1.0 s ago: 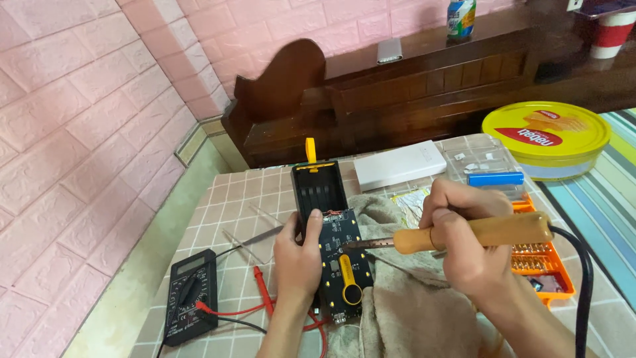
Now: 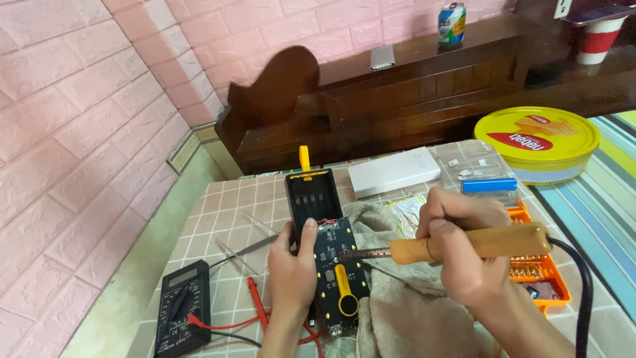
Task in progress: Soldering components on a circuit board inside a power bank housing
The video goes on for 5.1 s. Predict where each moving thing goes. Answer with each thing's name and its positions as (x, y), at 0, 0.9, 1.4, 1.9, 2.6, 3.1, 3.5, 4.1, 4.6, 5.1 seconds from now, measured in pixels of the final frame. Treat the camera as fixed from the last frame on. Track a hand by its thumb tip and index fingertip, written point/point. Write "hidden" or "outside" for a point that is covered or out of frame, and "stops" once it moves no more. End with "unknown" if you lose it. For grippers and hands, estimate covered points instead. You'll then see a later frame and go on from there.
soldering iron with wooden handle: (444, 248) (458, 241) (464, 243) (451, 252) (432, 249) (435, 248) (433, 247) (432, 246) (434, 248) (436, 250)
right hand: (432, 228)/(435, 247) (448, 222)/(448, 239) (455, 223)/(450, 240) (441, 229)/(433, 249) (429, 225)/(421, 246) stops

